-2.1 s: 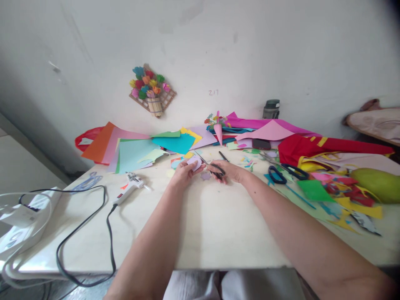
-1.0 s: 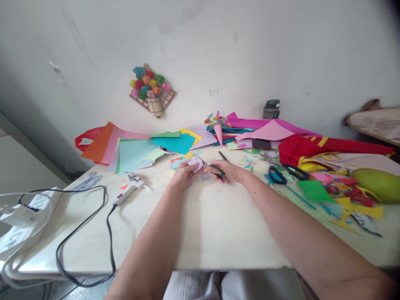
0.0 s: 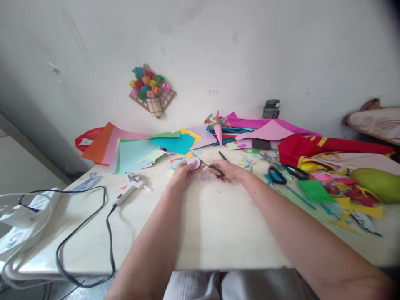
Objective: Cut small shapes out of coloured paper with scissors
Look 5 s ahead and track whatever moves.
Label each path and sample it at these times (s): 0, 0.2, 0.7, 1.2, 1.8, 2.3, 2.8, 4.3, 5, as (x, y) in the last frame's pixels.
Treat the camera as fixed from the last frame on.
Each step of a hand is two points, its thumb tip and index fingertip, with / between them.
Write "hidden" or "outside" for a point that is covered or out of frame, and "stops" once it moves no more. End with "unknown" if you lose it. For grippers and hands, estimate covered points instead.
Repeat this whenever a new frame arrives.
left hand: (197, 162)/(198, 160) (195, 161)/(197, 160) (197, 162)/(198, 160) (196, 162)/(198, 160) (199, 163)/(199, 161) (198, 162)/(199, 161) (197, 161)/(197, 160) (195, 160)/(195, 159) (205, 169)/(204, 168)
right hand: (206, 171)/(210, 172) (206, 170)/(210, 172) (206, 170)/(212, 172) (206, 171)/(212, 173) (208, 169)/(213, 168) (206, 169)/(210, 172) (202, 169)/(208, 173) (202, 170)/(207, 172) (207, 166)/(209, 158)

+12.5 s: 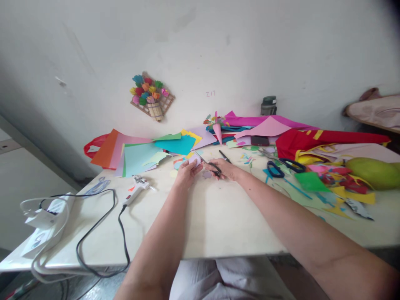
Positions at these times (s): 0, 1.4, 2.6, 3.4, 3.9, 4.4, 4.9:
black-handled scissors: (211, 167) (210, 167) (210, 167) (210, 168) (210, 167) (212, 162) (213, 158)
rounded lilac paper piece: (195, 159) (193, 161) (193, 162) (194, 162) (194, 162) (199, 162) (204, 166)
left hand: (197, 160)/(196, 159) (196, 160)/(196, 160) (197, 160)/(197, 160) (196, 160)/(197, 159) (196, 160)/(196, 160) (196, 160)/(199, 160) (203, 163)/(202, 166)
right hand: (204, 167)/(210, 171) (204, 171)/(209, 172) (204, 168)/(209, 172) (204, 170)/(210, 172) (203, 170)/(209, 172) (204, 167)/(206, 163) (209, 165)/(208, 158)

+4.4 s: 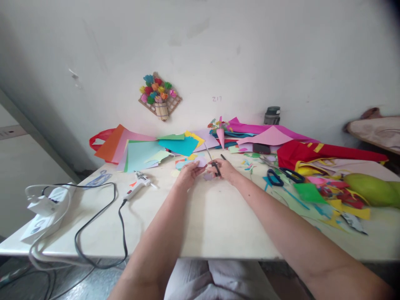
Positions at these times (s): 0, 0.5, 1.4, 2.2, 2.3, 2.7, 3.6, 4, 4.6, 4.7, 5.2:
black-handled scissors: (214, 165) (217, 161) (214, 164) (213, 168) (213, 169) (213, 168) (213, 169) (219, 165) (223, 162) (224, 162) (221, 164)
rounded lilac paper piece: (201, 163) (206, 168) (202, 163) (199, 164) (199, 165) (199, 165) (199, 165) (199, 165) (199, 166) (198, 165) (188, 160)
left hand: (199, 161)/(201, 161) (206, 165)/(204, 168) (202, 162)/(200, 164) (200, 161)/(197, 162) (200, 161)/(197, 162) (200, 162)/(197, 162) (200, 162)/(196, 163) (200, 162)/(198, 164) (201, 162)/(199, 164) (200, 162)/(197, 165) (189, 158)/(187, 161)
right hand: (206, 169)/(209, 165) (211, 167)/(211, 161) (207, 166)/(208, 165) (206, 170)/(209, 173) (206, 170)/(209, 173) (206, 169)/(209, 173) (206, 171)/(209, 172) (210, 165)/(213, 166) (224, 166)/(226, 165) (224, 167)/(226, 165) (222, 167)/(221, 166)

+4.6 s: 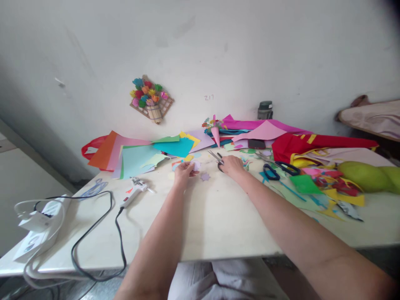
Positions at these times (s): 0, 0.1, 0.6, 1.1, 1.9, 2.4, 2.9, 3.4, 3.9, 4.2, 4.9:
rounded lilac paper piece: (195, 167) (194, 166) (184, 162) (194, 164) (202, 174) stops
yellow paper circle: hidden hidden hidden hidden (190, 165) (190, 165) (190, 165) (189, 163) (197, 160) (200, 161) (203, 166)
left hand: (197, 163)/(195, 165) (195, 163)/(193, 166) (184, 160)/(182, 162) (194, 163)/(192, 165) (176, 169)/(176, 167) (187, 172)/(181, 171) (191, 166)/(188, 166) (186, 164)/(185, 164) (197, 157)/(194, 158) (199, 161)/(197, 162) (199, 164)/(199, 166)
right hand: (220, 165)/(222, 164) (221, 166)/(223, 164) (218, 166)/(217, 165) (206, 177)/(203, 174) (224, 165)/(225, 160) (230, 167)/(228, 162) (224, 166)/(221, 164) (223, 163)/(221, 159) (207, 163)/(209, 160) (205, 164)/(208, 159) (210, 164)/(213, 160)

